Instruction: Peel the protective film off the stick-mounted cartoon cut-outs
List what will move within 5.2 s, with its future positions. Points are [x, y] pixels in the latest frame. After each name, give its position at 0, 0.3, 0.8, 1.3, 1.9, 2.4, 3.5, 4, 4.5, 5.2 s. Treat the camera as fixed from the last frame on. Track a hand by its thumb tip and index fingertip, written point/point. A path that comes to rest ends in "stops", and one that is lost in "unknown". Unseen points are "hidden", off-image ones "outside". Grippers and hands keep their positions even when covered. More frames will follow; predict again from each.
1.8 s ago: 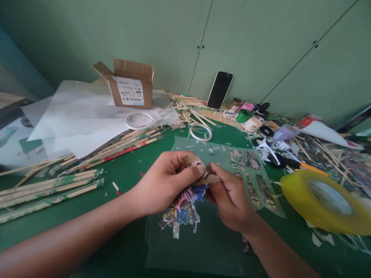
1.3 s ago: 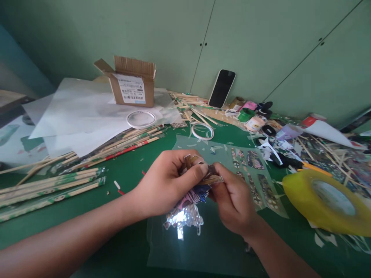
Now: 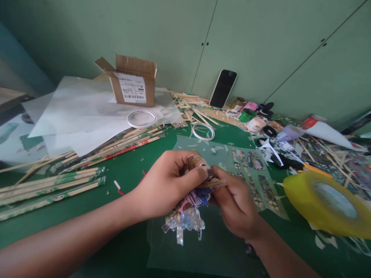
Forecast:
colorful laminated cartoon cut-out: [190, 201] [190, 202] [196, 197] [201, 195] [193, 199] [186, 197] [197, 199] [192, 193] [188, 193] [187, 194]
small dark craft knife: [210, 172] [211, 175] [225, 164] [229, 164] hidden hidden [231, 164] [227, 162] [214, 167] [214, 167]
left hand: [209, 168]/[204, 183] [216, 171]/[206, 185] [211, 162]/[198, 179] [215, 164]/[203, 177] [215, 165]/[204, 179] [213, 168]/[201, 182] [213, 171]/[200, 184] [216, 171]/[204, 181] [209, 169]/[196, 184] [210, 169]/[196, 184]
right hand: [208, 183]/[212, 197] [209, 184]/[212, 199] [220, 169]/[216, 184] [219, 171]/[209, 171] [211, 176]/[200, 171] [215, 177]/[203, 173] [226, 160]/[215, 171] [217, 169]/[221, 182] [215, 172]/[219, 189] [213, 172]/[217, 190]

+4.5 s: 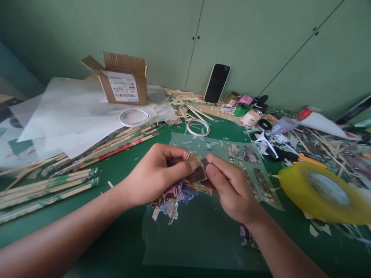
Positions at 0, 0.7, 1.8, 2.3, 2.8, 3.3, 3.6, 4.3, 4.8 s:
colorful laminated cartoon cut-out: [179, 190] [178, 191] [175, 196] [174, 204] [174, 207] [174, 208] [173, 208] stops
left hand: [200, 165]/[187, 181] [201, 165]/[187, 180] [201, 170]/[191, 184] [202, 191]/[194, 197] [205, 190]/[193, 199] [206, 194]/[194, 199] [205, 194]/[192, 200] [204, 188]/[190, 200] [204, 189]/[192, 199]
right hand: [205, 168]/[211, 185] [204, 168]/[208, 186] [204, 173]/[209, 193] [207, 183]/[210, 208] [209, 188]/[213, 210] [210, 191]/[216, 212] [210, 192]/[219, 214] [210, 193]/[220, 214] [211, 196]/[228, 221]

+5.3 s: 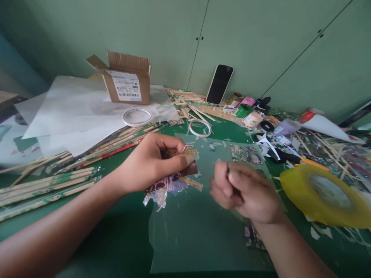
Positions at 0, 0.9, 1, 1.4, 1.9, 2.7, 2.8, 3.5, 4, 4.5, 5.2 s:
colorful laminated cartoon cut-out: [172, 180] [180, 187] [180, 188] [178, 192] [178, 196] [178, 199] [177, 199] [184, 185] [182, 185] [183, 185] [186, 185]
small dark craft knife: [228, 175] [207, 169] [206, 170] [206, 176] [207, 180] [208, 183] [208, 183] [223, 169] [226, 168] [222, 170] [227, 167]
left hand: [195, 157]/[178, 170] [206, 172]/[210, 179] [207, 174]/[213, 179] [205, 180]/[207, 187] [206, 181]/[200, 192] [206, 186]/[202, 195] [204, 181]/[199, 192] [202, 170]/[184, 181] [204, 167]/[191, 164] [205, 169]/[192, 165] [211, 179]/[199, 159]
right hand: [227, 175]/[228, 200] [211, 168]/[216, 192] [209, 171]/[215, 194] [209, 176]/[217, 202] [210, 184]/[222, 209] [210, 184]/[225, 208] [209, 189]/[225, 213] [208, 167]/[209, 175] [212, 165]/[209, 174] [213, 162]/[209, 170] [212, 159]/[210, 167]

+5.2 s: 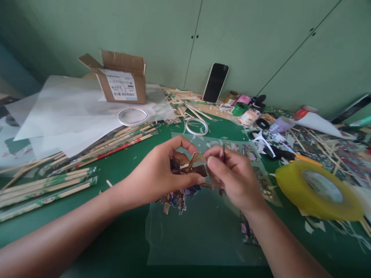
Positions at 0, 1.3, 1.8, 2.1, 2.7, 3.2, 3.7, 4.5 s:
colorful laminated cartoon cut-out: [181, 184] [184, 177] [184, 182] [182, 186] [183, 188] [183, 191] [184, 192] [199, 193]
small dark craft knife: [222, 165] [210, 160] [208, 164] [209, 166] hidden hidden hidden hidden
left hand: [206, 178]/[195, 158] [201, 165]/[191, 169] [200, 174]/[193, 178] [197, 177]/[187, 178] [199, 172]/[184, 183] [197, 178]/[186, 187] [196, 178]/[187, 188] [200, 164]/[186, 187]
right hand: [207, 158]/[206, 165] [204, 168]/[204, 178] [204, 173]/[211, 187] [204, 174]/[209, 186] [201, 179]/[200, 188] [202, 182]/[204, 196] [200, 185]/[200, 196] [204, 182]/[194, 184]

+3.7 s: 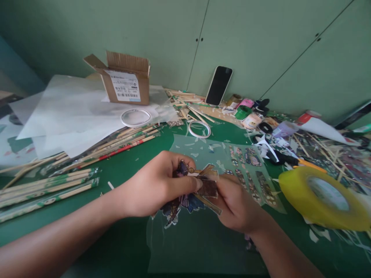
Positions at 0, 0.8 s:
colorful laminated cartoon cut-out: [187, 196] [204, 198]
left hand: [200, 182]/[192, 192] [205, 169]/[190, 192]
right hand: [203, 189]/[204, 201] [208, 186]/[198, 189]

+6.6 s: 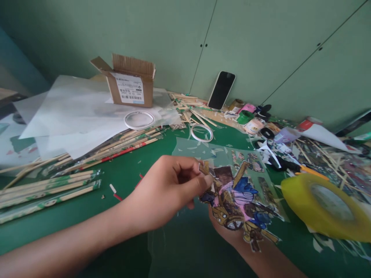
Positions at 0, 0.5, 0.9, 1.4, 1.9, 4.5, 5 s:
colorful laminated cartoon cut-out: [238, 201] [240, 200] [247, 193] [253, 193] [252, 192] [263, 203] [269, 207]
left hand: [213, 179]/[202, 196] [202, 172]/[193, 193] [207, 171]/[206, 195] [208, 174]/[204, 197] [209, 178]/[204, 200] [215, 171]/[202, 203] [215, 171]/[202, 202]

